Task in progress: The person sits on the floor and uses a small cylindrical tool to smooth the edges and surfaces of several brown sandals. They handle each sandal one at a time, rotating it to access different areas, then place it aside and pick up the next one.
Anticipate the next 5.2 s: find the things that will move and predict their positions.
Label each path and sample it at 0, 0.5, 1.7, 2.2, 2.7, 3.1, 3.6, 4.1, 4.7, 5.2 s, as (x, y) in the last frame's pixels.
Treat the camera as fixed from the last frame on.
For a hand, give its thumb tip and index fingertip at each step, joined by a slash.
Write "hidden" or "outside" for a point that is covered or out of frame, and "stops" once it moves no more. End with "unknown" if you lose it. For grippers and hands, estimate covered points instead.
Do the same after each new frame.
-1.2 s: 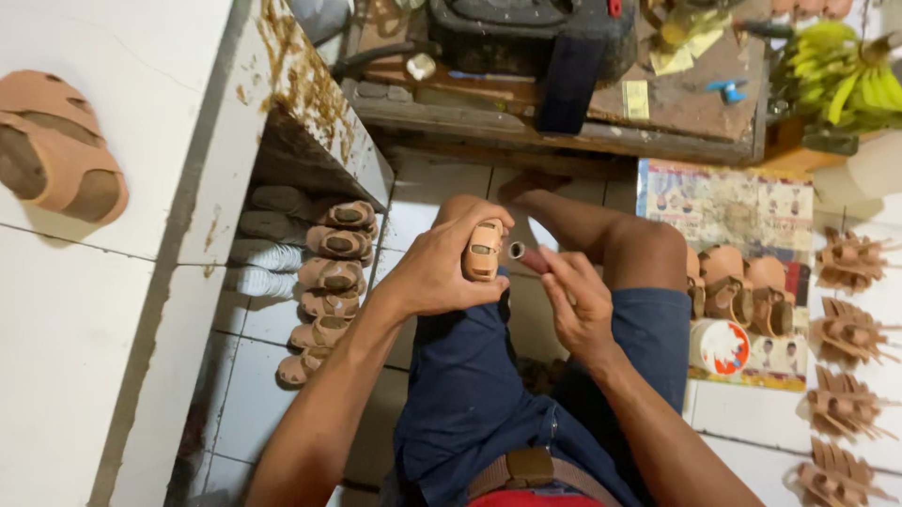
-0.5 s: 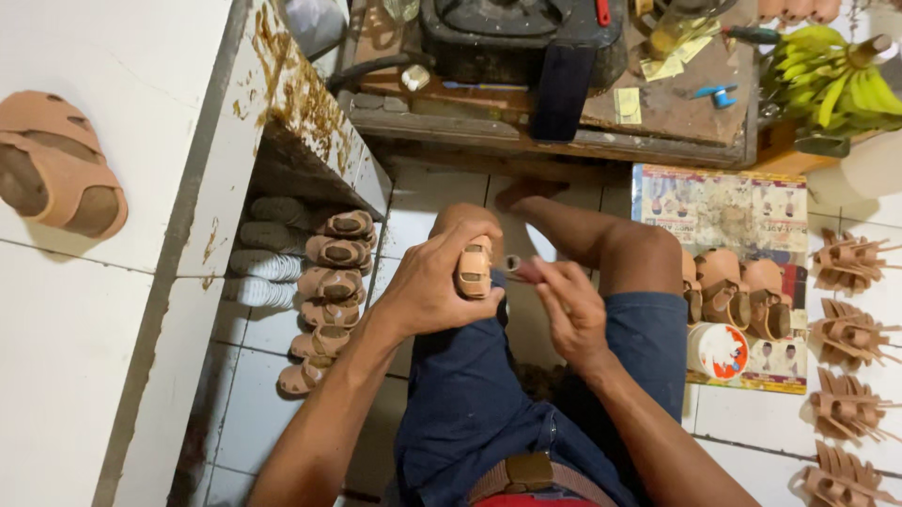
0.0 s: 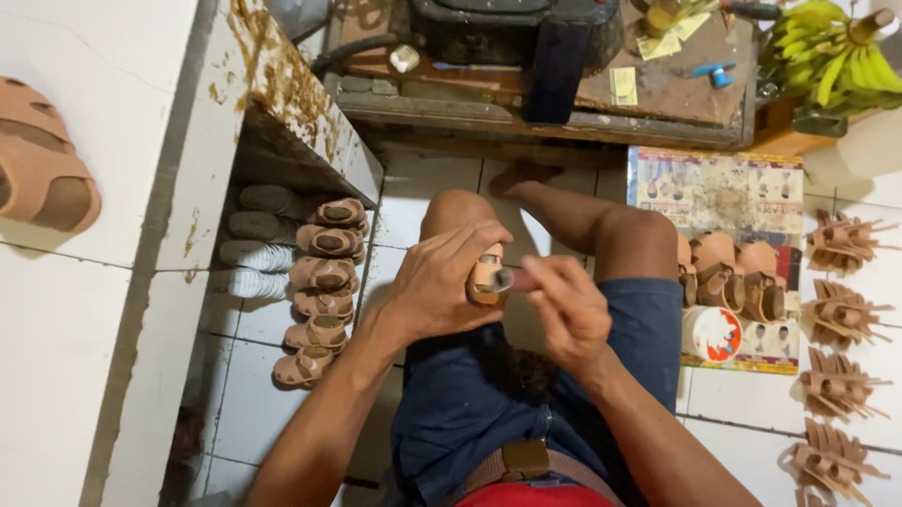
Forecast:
tan strapped sandal: (486, 275) (484, 284) (515, 292) (482, 282) (475, 283) (474, 284) (464, 262) (461, 250) (468, 252) (471, 255)
reddish-brown cylindrical tool: (520, 280) (511, 280) (538, 215) (506, 321) (525, 310) (528, 306) (560, 291) (494, 290) (503, 297) (477, 275)
left hand: (499, 300)/(501, 236) (498, 300)/(504, 243) (501, 261)/(508, 239) (469, 255)/(481, 259) (459, 251)/(480, 256) (459, 252)/(482, 252) (443, 243)/(457, 227) (456, 226)/(428, 200) (465, 235)/(438, 202) (465, 233)/(449, 200)
right hand: (529, 286)/(523, 257) (534, 292)/(523, 263) (545, 253)/(553, 227) (529, 328)/(525, 306) (541, 318)/(533, 293) (541, 316)/(537, 292) (564, 302)/(562, 274) (515, 295)/(502, 273) (522, 304)/(512, 279) (514, 288)/(503, 263)

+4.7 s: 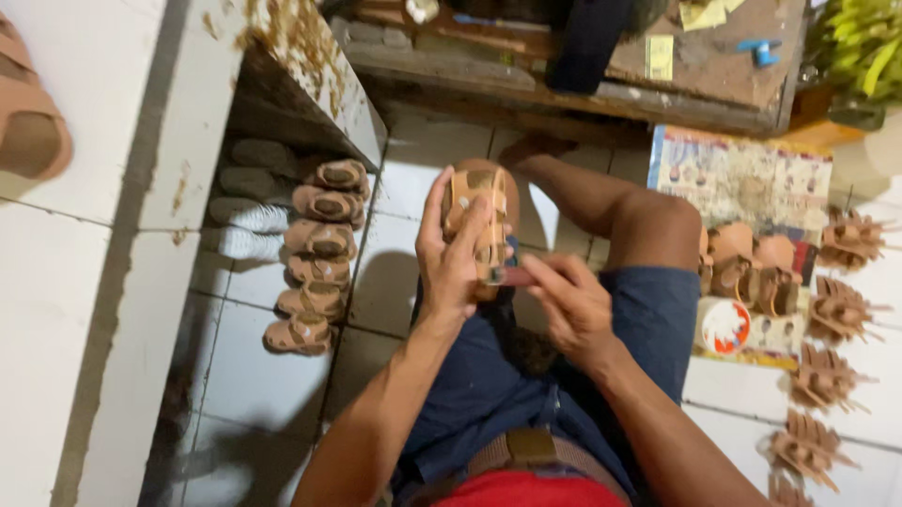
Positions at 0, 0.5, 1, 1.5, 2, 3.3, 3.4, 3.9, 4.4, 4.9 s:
tan strapped sandal: (482, 225) (485, 229) (485, 236) (486, 238) (489, 241) (467, 250) (443, 246) (297, 276) (300, 272) hidden
reddish-brown cylindrical tool: (514, 276) (490, 250) (521, 248) (546, 235) (523, 229) (552, 324) (518, 322) (732, 291) (801, 319) (882, 341)
left hand: (481, 207)/(452, 169) (482, 205)/(464, 167) (486, 210)/(471, 171) (485, 216)/(471, 175) (493, 216)/(475, 174) (473, 275)/(432, 222) (443, 275)/(411, 229) (278, 268)/(279, 273) (293, 250)/(285, 263) (306, 242)/(282, 241)
right hand: (534, 284)/(527, 257) (527, 267)/(519, 240) (539, 259)/(531, 233) (554, 250)/(549, 221) (546, 244)/(545, 216) (522, 292)/(533, 254) (506, 295)/(508, 251) (716, 276)/(718, 263) (751, 295)/(749, 288) (833, 312)/(865, 307)

